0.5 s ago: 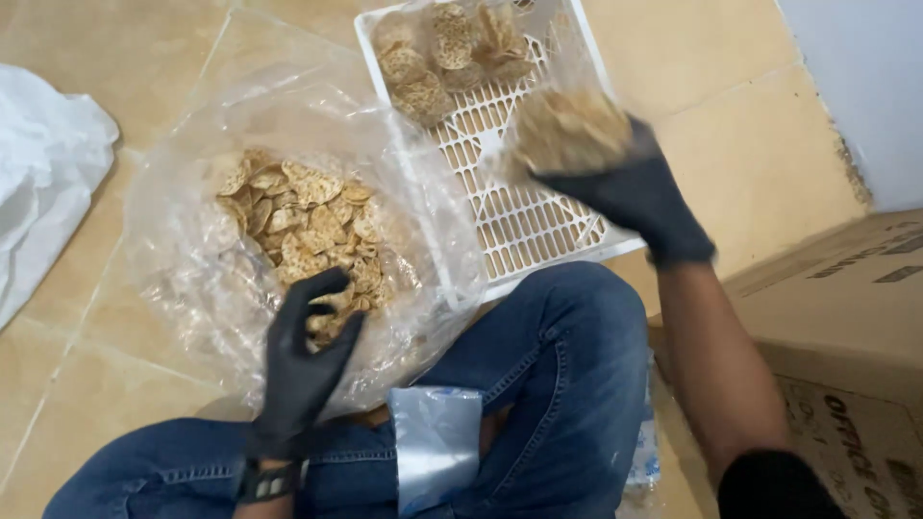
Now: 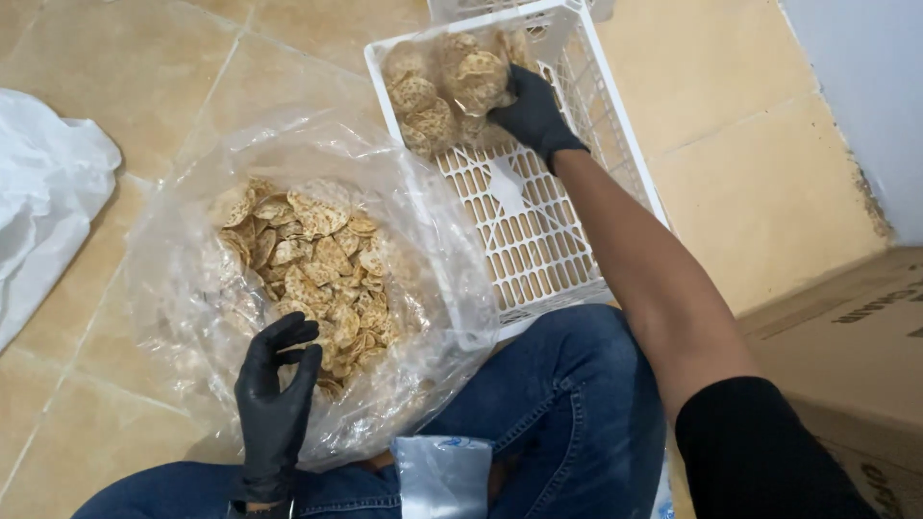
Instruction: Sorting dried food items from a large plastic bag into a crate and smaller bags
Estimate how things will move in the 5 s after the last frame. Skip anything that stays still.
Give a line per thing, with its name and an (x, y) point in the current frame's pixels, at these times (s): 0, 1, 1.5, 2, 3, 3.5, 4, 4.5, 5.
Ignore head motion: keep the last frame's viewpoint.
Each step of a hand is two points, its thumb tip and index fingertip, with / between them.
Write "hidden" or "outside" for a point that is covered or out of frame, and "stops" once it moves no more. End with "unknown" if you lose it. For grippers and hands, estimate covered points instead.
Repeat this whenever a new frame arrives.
small clear bag filled with chips: (477, 79) (466, 79) hidden hidden hidden hidden (401, 166) stops
small clear plastic bag: hidden hidden hidden (395, 502) (396, 482) (447, 508) outside (371, 443) (365, 441)
left hand: (313, 345)/(298, 317) (306, 353)/(291, 323) (282, 358)/(274, 344) (301, 401)/(293, 393) (322, 449)/(365, 416) (351, 470)/(353, 464) (379, 481)/(373, 477) (330, 420)/(341, 435) (341, 413)/(343, 427)
right hand: (486, 115)/(485, 78) (476, 136)/(506, 107) (522, 150)/(531, 145) (398, 482)/(400, 456) (412, 438)/(400, 435) (529, 441)/(538, 446) (373, 489)/(379, 469) (394, 409)/(398, 414) (379, 408)/(387, 425)

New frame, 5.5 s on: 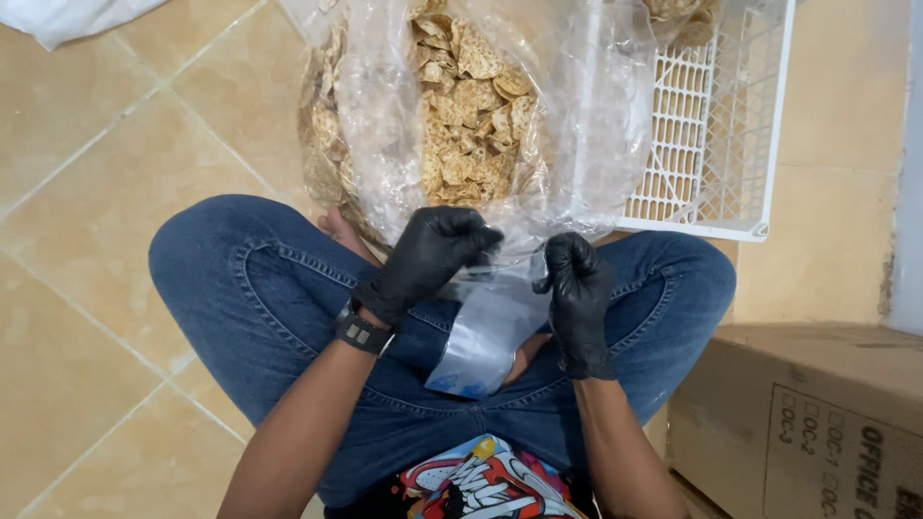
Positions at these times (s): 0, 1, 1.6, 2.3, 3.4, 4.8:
small clear plastic bag: (512, 259) (514, 249) (518, 248) (509, 269) (486, 249) (502, 246)
thin tan chip: hidden hidden hidden hidden (500, 84) (482, 225)
left hand: (504, 238)/(495, 244) (526, 284)/(527, 281) (518, 262)/(493, 266) (512, 271)/(508, 262) (490, 223)/(491, 204) (497, 251)/(490, 225)
right hand: (548, 237)/(538, 263) (525, 241)/(542, 237) (512, 292)/(571, 206) (505, 290)/(516, 253) (519, 101)/(514, 86) (526, 195)/(488, 204)

